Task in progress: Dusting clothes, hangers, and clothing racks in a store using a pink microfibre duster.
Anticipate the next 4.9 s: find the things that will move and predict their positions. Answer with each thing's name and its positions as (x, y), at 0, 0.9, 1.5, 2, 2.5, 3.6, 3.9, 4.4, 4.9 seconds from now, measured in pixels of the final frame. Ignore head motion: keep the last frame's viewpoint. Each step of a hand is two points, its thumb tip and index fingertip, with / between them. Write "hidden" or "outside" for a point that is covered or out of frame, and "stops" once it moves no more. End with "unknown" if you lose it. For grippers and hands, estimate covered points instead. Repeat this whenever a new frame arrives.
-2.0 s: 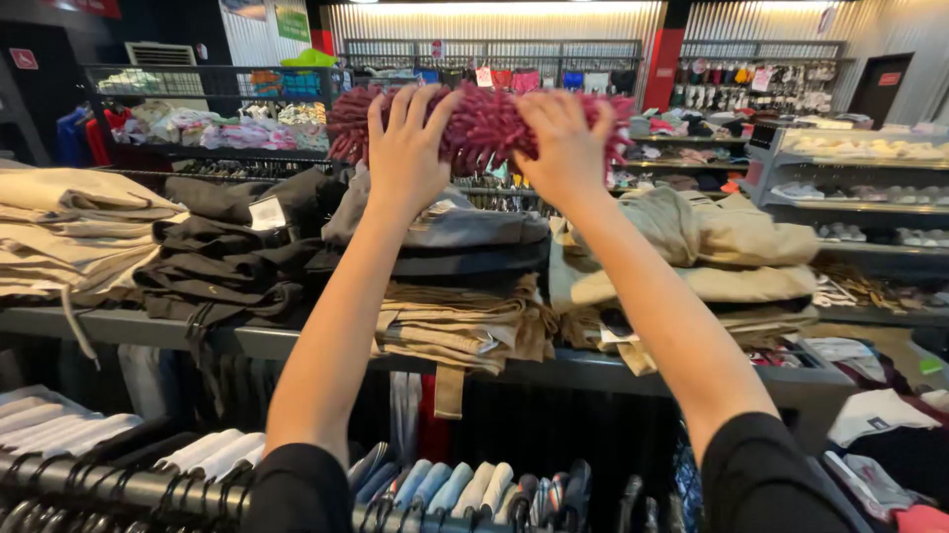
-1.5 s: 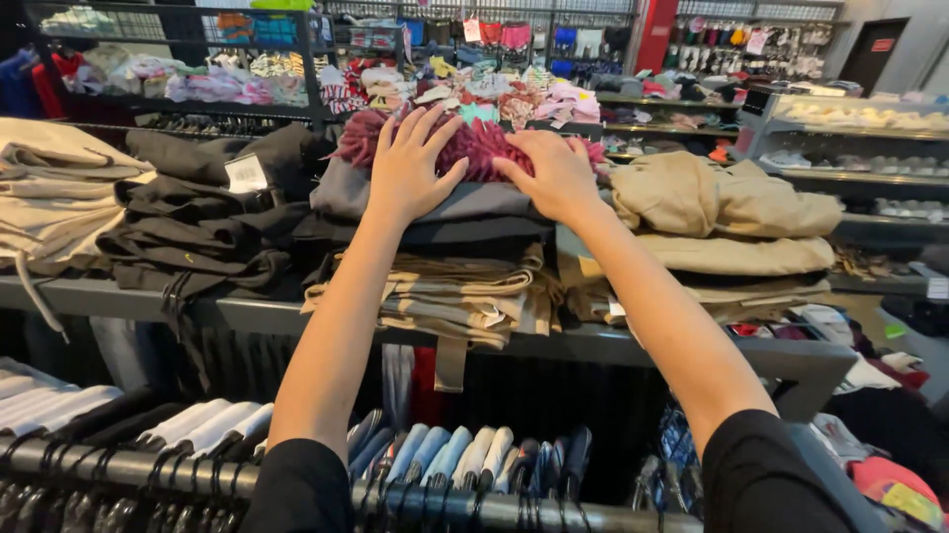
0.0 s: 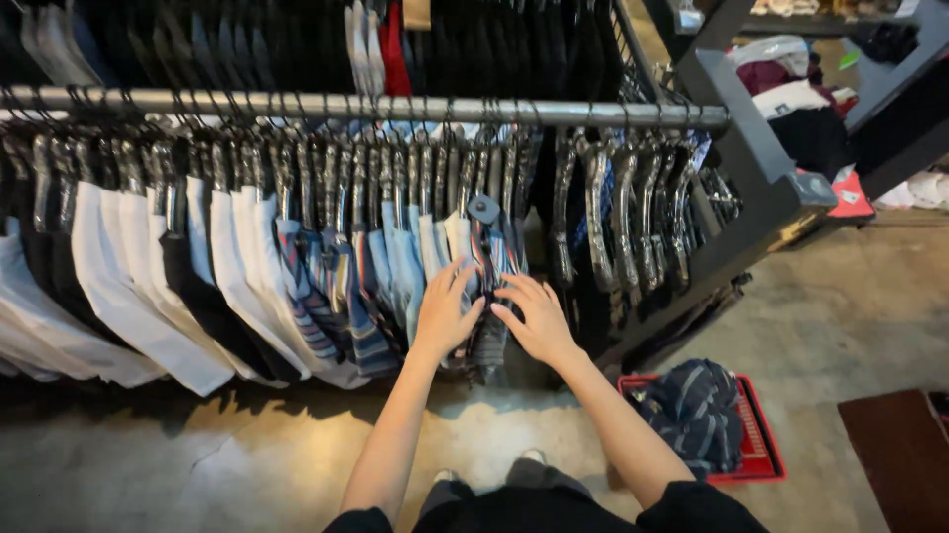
dark navy shirt: (515, 252) (515, 252) (517, 299) (538, 350) (522, 395) (846, 474) outside (692, 436) (692, 436)
black plastic hanger: hidden (506, 183) (506, 183) (514, 193) (525, 225) hidden hidden hidden hidden
left hand: (482, 303)/(473, 267) (501, 289)/(476, 261) (491, 297)/(489, 261) (531, 258)/(502, 220) (498, 263)/(489, 237) (778, 441)/(778, 425) (909, 444)/(896, 420) (880, 440)/(879, 392) (675, 429)/(664, 388)
right hand: (497, 311)/(500, 296) (501, 270)/(509, 237) (508, 267)/(516, 263) (515, 330)/(530, 333) (515, 372)/(526, 371) (890, 493)/(895, 478) outside (904, 476)/(913, 447) (710, 453)/(706, 434)

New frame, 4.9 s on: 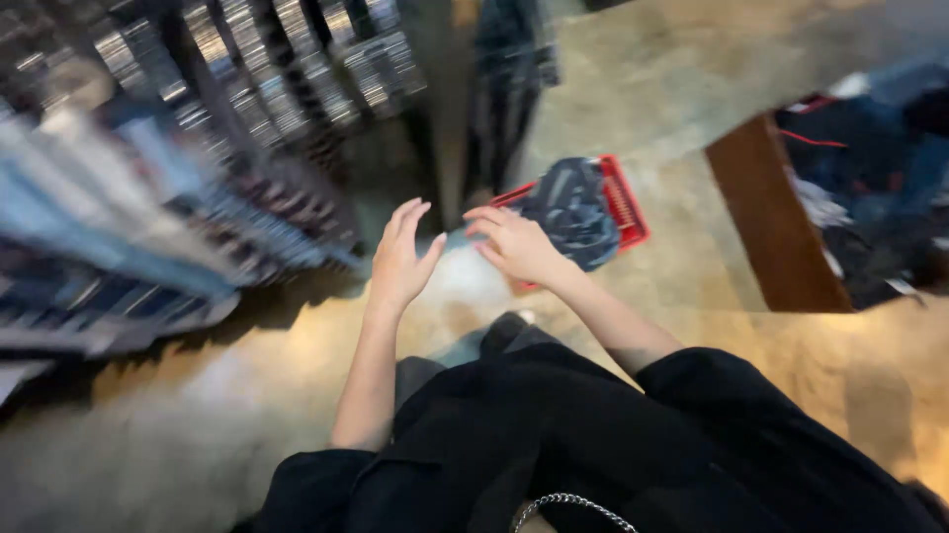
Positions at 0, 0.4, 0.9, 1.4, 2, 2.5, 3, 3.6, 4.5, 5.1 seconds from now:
navy and pink striped polo shirt: (289, 185) (289, 185) (289, 185) (267, 174) (256, 98) (286, 185) (284, 196) (336, 257) (517, 272) (645, 205)
black plastic hanger: hidden hidden hidden (178, 2) (292, 27) (254, 58) stops
left hand: (442, 242)/(425, 206) (220, 345)/(196, 320) (167, 283)/(141, 256) (174, 49)/outside (303, 5)/outside (137, 56)/(110, 25) (178, 116)/(150, 76) (261, 264)/(215, 219) (530, 247)/(550, 242) (687, 171)/(706, 131)
right hand: (478, 252)/(472, 236) (265, 307)/(263, 303) (166, 138)/(141, 124) (188, 76)/(177, 29) (252, 93)/(266, 67) (187, 127)/(204, 100) (196, 186)/(225, 175) (344, 276)/(329, 264) (538, 274)/(585, 238) (673, 196)/(703, 175)

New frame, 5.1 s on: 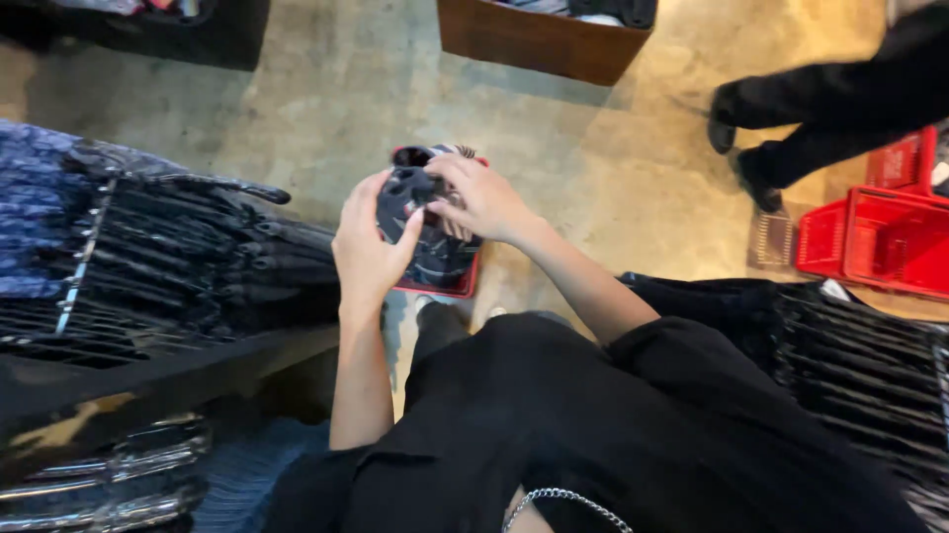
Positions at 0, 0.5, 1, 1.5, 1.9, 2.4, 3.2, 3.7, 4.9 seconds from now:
navy and pink striped polo shirt: (437, 200) (420, 239) stops
blue and white striped shirt: outside outside outside outside outside outside (207, 522) (277, 485) (319, 314)
black plastic hanger: (74, 530) (74, 530) (74, 530) (74, 530) outside hidden hidden hidden hidden
left hand: (411, 210)/(384, 175) (363, 265)/(332, 245) outside outside outside outside outside outside (305, 321)/(292, 295)
right hand: (434, 208)/(430, 173) (383, 258)/(370, 236) outside outside outside outside (270, 532)/(270, 520) (279, 500)/(280, 486) (343, 358)/(313, 301)

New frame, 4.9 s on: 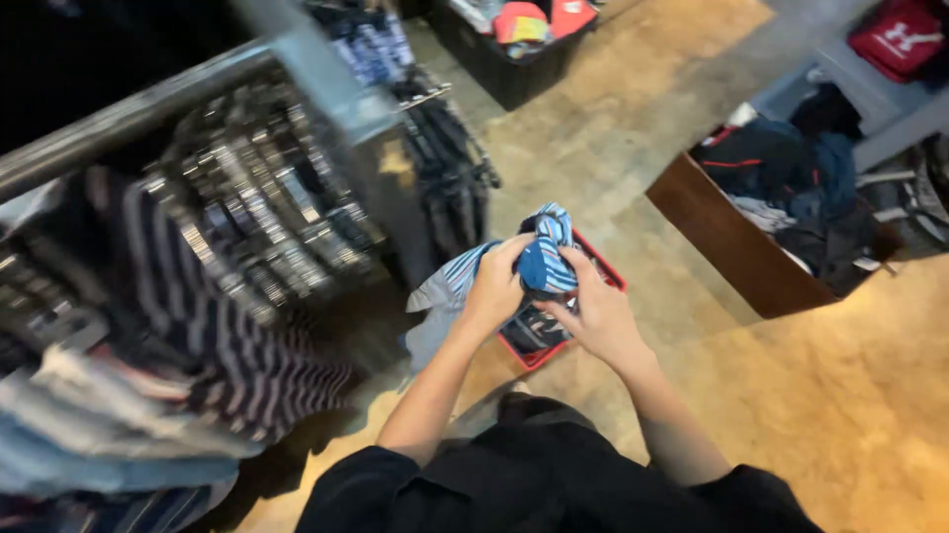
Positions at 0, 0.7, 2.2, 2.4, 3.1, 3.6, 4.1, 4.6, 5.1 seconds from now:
blue and white striped shirt: (526, 269) (577, 263) (562, 280) stops
dark striped polo shirt with security tag: (245, 348) (245, 348) (250, 351) (252, 348) (280, 336) (294, 348) (335, 350) (387, 394) (376, 405)
black plastic hanger: hidden hidden (127, 269) (198, 247) (203, 267) hidden hidden hidden hidden
black plastic hanger: hidden hidden (90, 285) (90, 285) (110, 272) (132, 268) (233, 248) (135, 225) (130, 281)
left hand: (530, 262)/(537, 238) (559, 261)/(553, 231) (167, 367)/(129, 352) (174, 362)/(128, 343) (217, 330)/(168, 321) (220, 361)/(188, 341) (164, 370)/(104, 346) (193, 375)/(159, 351) (193, 367)/(157, 341)
right hand: (539, 306)/(564, 250) (562, 300)/(564, 267) (185, 328)/(160, 299) (228, 300)/(216, 279) (202, 354)/(185, 331) (237, 391)/(245, 357) (352, 429)/(351, 424) (364, 381)/(370, 371) (338, 416)/(343, 406)

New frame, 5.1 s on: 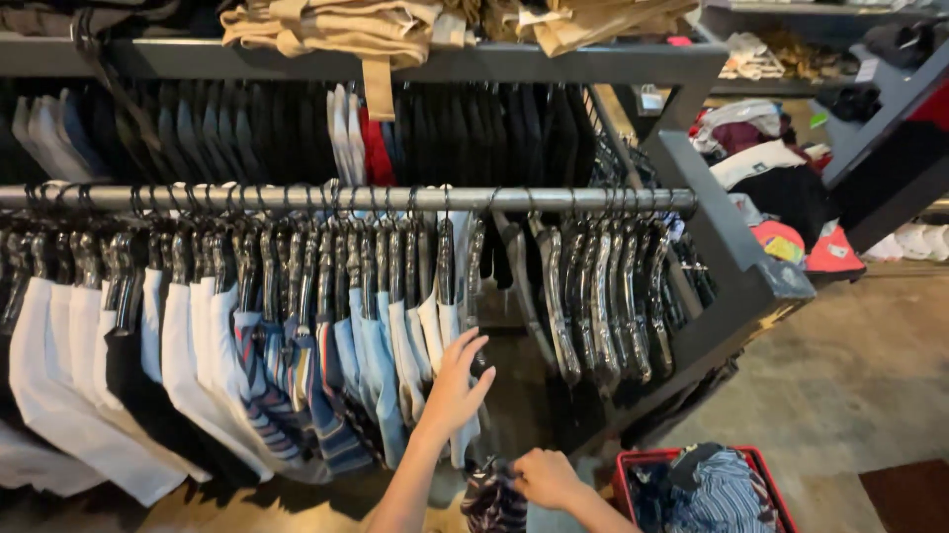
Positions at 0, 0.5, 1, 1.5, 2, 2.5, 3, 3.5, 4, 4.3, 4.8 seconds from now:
dark striped polo shirt with security tag: (494, 496) (519, 476) (652, 490) (724, 517) (706, 502) stops
light grey polo shirt: (452, 326) (452, 326) (452, 326) (452, 326) (452, 326) (452, 326) (446, 360) (457, 365) (442, 380) (461, 434) (466, 480)
black plastic hanger: (445, 261) (445, 261) (445, 261) (445, 261) (445, 261) (445, 261) (445, 261) (462, 265) (452, 279) (462, 300) (486, 227)
left hand: (492, 371)/(484, 338) (546, 480)/(568, 452) (773, 460)/(783, 449) (909, 487)/(932, 468) (789, 475)/(795, 449) (552, 419)/(552, 400) (466, 339)/(436, 299) (485, 347)/(462, 306) (457, 326)/(449, 318) (440, 311)/(431, 294) (462, 399)/(464, 360)
right hand: (518, 485)/(523, 480) (575, 457)/(584, 453) (808, 506)/(830, 468) (884, 495)/(905, 472) (790, 483)/(790, 452) (579, 446)/(573, 435) (460, 305)/(471, 282) (483, 332)/(494, 308) (453, 379)/(476, 383) (482, 500)/(485, 497) (498, 463)/(507, 466)

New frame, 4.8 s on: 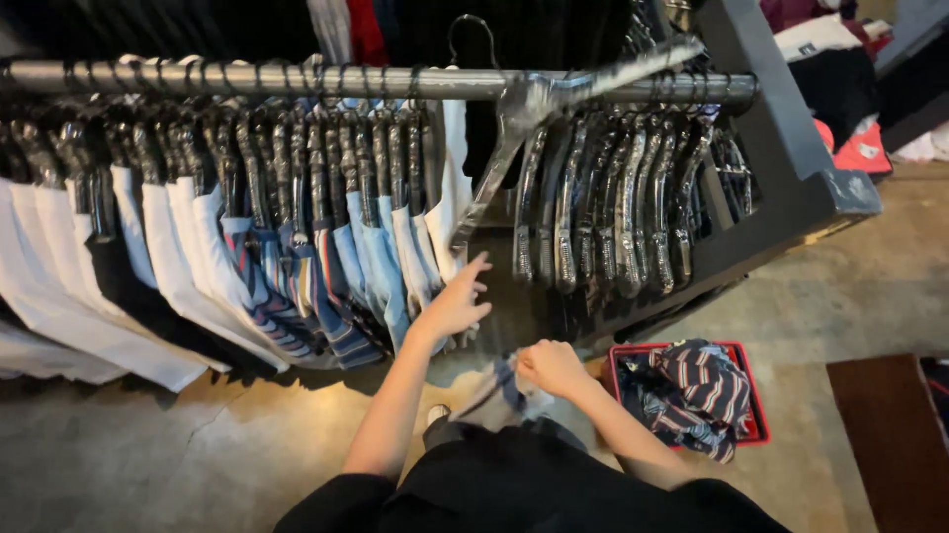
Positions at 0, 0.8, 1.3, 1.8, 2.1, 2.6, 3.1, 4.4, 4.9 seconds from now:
light grey polo shirt: (501, 392) (525, 314) (515, 337) (495, 321) (482, 301) (498, 298) (548, 336) (764, 401) (764, 401)
black plastic hanger: (526, 107) (572, 276) (521, 238) (525, 181) (521, 160) (504, 179) (537, 197) hidden hidden
left hand: (486, 304)/(487, 263) (527, 214)/(532, 220) (496, 143)/(516, 143) (538, 74)/(525, 70) (506, 92)/(489, 38) (510, 115)/(518, 55) (586, 352)/(606, 299) (844, 389)/(857, 366) (721, 375)/(726, 357)
right hand: (521, 366)/(530, 368) (540, 313)/(549, 317) (513, 285)/(517, 289) (487, 238)/(491, 254) (498, 228)/(500, 240) (495, 227)/(505, 241) (606, 336)/(621, 340) (860, 422)/(861, 413) (714, 418)/(703, 396)

